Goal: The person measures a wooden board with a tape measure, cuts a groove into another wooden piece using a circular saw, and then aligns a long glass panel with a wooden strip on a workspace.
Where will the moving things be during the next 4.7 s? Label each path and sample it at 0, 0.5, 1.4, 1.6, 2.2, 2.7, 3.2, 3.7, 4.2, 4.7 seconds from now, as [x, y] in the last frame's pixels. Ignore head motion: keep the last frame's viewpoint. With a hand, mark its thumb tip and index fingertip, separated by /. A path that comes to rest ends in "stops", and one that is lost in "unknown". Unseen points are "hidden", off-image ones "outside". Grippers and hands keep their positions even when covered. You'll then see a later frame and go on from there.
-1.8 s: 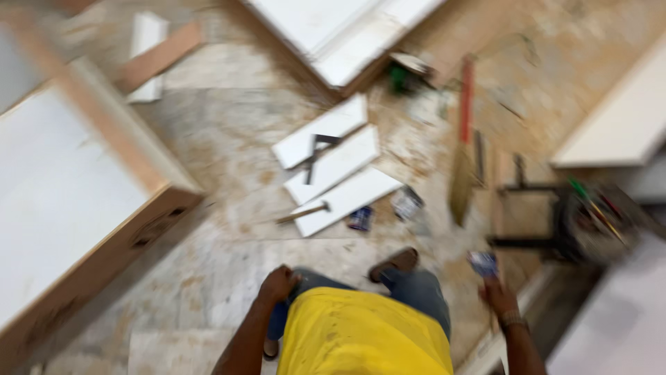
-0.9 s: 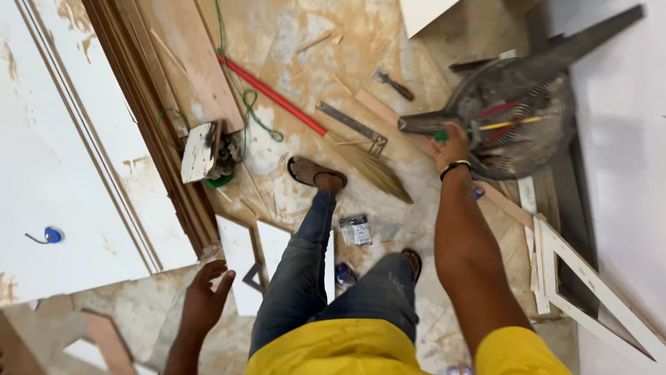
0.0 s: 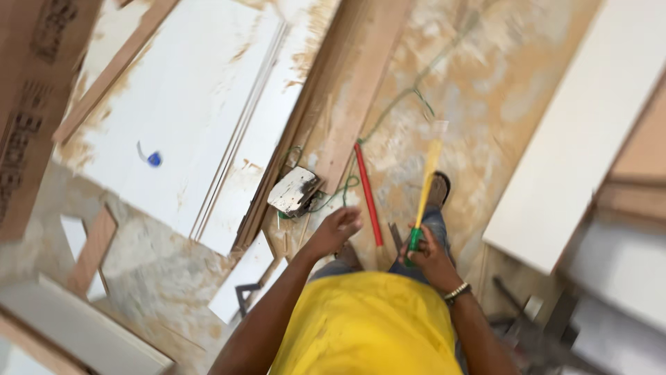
long yellow screwdriver with green handle: [427, 190] [409, 111] outside outside outside outside outside [320, 3] [324, 11] [327, 3]
left hand: [359, 222]/[359, 211] [354, 119]/[362, 119] [310, 16]/[314, 20] [314, 22]/[315, 25] [311, 24]/[309, 29] [307, 23]/[306, 28] [309, 24]/[309, 29] [305, 27]/[307, 27] [307, 32]/[308, 34] [300, 41]/[288, 35]
right hand: [413, 252]/[415, 227] [466, 100]/[454, 93] outside outside outside outside outside outside outside outside

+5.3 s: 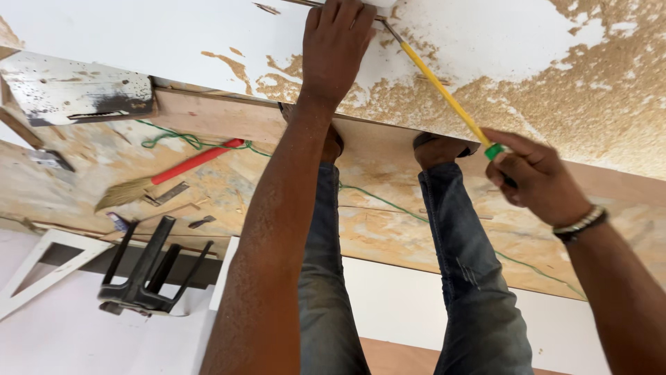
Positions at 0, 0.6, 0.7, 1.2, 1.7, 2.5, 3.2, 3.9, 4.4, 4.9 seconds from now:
long yellow screwdriver with green handle: [445, 96] [460, 81] [458, 81] [534, 110] [448, 62] [317, 5] [268, 7] [270, 9] outside outside
left hand: [374, 32]/[367, 14] [374, 19]/[368, 12] [368, 21]/[364, 18] [312, 65]/[294, 55] [294, 131]/[292, 122] [203, 122]/[194, 109] [282, 122]/[262, 112] [246, 69]/[228, 54] [257, 44]/[245, 46] outside
right hand: [502, 154]/[481, 135] [524, 139]/[512, 106] [525, 139]/[513, 108] [557, 218]/[547, 187] [523, 142]/[517, 92] [403, 42]/[376, 7] [356, 38]/[332, 15] [335, 43]/[321, 15] outside outside

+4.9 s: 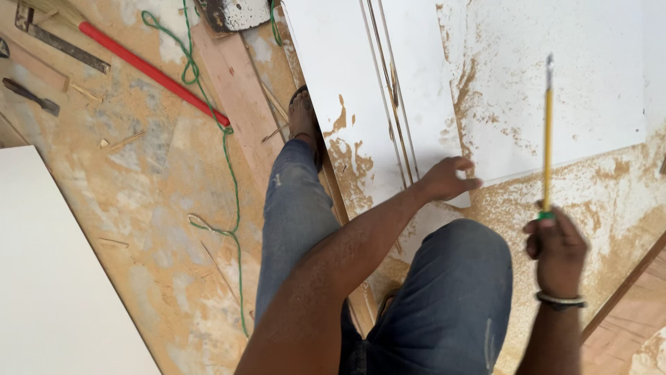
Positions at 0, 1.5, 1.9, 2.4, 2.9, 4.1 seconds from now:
long yellow screwdriver with green handle: [547, 146] [416, 155] [403, 147] [481, 86] [413, 151] [501, 60]
long narrow white laminated board: [425, 94] [459, 50] stops
left hand: [481, 184]/[470, 165] [394, 120]/[377, 122] [377, 114]/[369, 116] [387, 104]/[382, 106] [381, 101]/[380, 107] [402, 110]/[391, 115]
right hand: [546, 218]/[539, 205] [437, 209]/[434, 189] [414, 194]/[414, 178] [485, 154]/[479, 142] [431, 206]/[432, 187] [485, 125]/[499, 107]

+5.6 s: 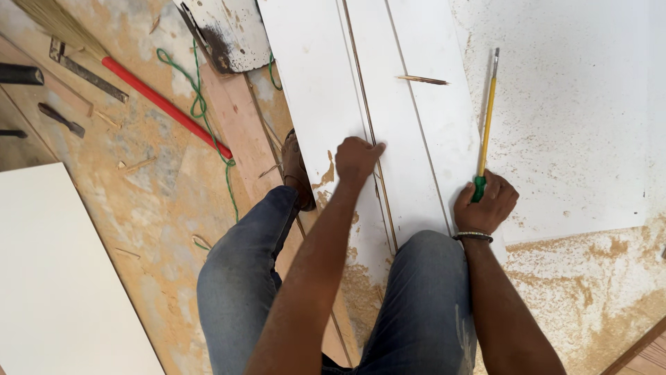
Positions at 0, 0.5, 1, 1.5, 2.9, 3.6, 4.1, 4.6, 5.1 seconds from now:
long yellow screwdriver with green handle: [487, 125] [487, 126] [488, 126] [489, 123] [389, 224] [389, 209] [392, 197] [388, 196] [410, 155]
left hand: [384, 147]/[371, 153] [376, 147]/[367, 155] [377, 147]/[363, 149] [369, 125]/[357, 131] [404, 145]/[380, 127] [361, 187]/[351, 173] [357, 160]/[359, 157] [351, 162]/[354, 160] [340, 154]/[345, 154]
right hand: [473, 186]/[486, 173] [474, 186]/[485, 172] [474, 186]/[487, 172] [475, 185]/[488, 171] [400, 279]/[405, 257] [396, 253]/[400, 232] [398, 246]/[401, 227] [394, 246]/[396, 227] [403, 215]/[410, 194]

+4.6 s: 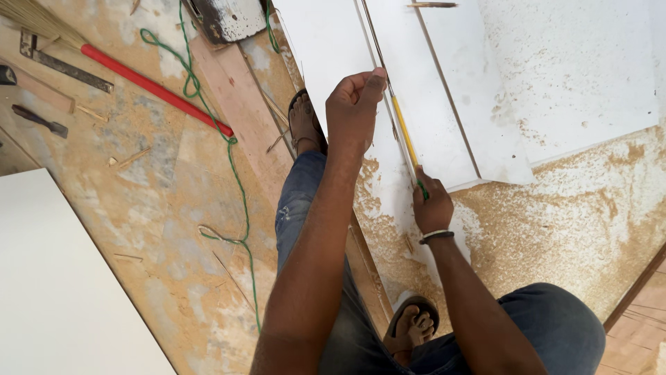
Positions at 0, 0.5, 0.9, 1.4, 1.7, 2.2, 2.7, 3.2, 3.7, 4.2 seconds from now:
long yellow screwdriver with green handle: [406, 135] [428, 81] [412, 133] [415, 116] [407, 130] [405, 127] [410, 92] [419, 146] [408, 144] [376, 106]
left hand: [380, 75]/[380, 80] [366, 73]/[367, 79] [370, 47]/[373, 57] [364, 42]/[368, 53] [361, 34]/[365, 46] [365, 35]/[370, 47] [352, 40]/[357, 48] [355, 41]/[362, 49] [367, 40]/[372, 51] [347, 53]/[354, 61]
right hand: [419, 185]/[419, 166] [428, 146]/[432, 123] [426, 180]/[429, 162] [443, 161]/[439, 143] [420, 179]/[423, 161] [417, 170]/[420, 151] [421, 151]/[426, 129] [436, 194]/[438, 174] [416, 188]/[419, 173] [381, 149]/[384, 138]

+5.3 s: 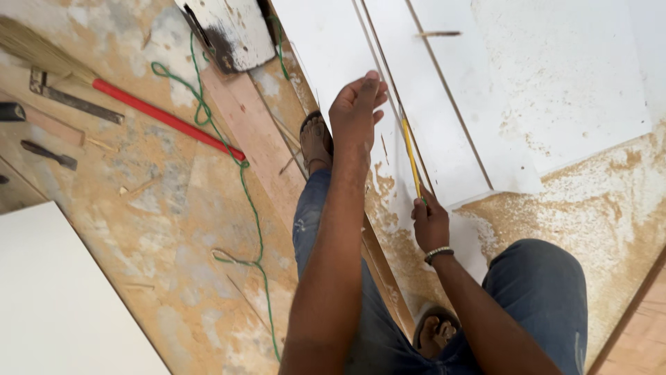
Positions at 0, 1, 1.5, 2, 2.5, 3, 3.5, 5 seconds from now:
long yellow screwdriver with green handle: [412, 161] [489, 66] [488, 82] [486, 70] [488, 68] [480, 71] [482, 69] [426, 164]
left hand: [373, 72]/[378, 77] [410, 135]/[395, 138] [407, 98]/[390, 102] [402, 98]/[388, 102] [416, 96]/[397, 89] [400, 89]/[389, 88] [410, 116]/[406, 123] [411, 95]/[381, 89]
right hand: [417, 199]/[421, 184] [488, 124]/[501, 108] [488, 134]/[504, 117] [488, 128]/[503, 109] [491, 127]/[501, 114] [489, 128]/[499, 116] [492, 129]/[500, 116] [442, 218]/[443, 190]

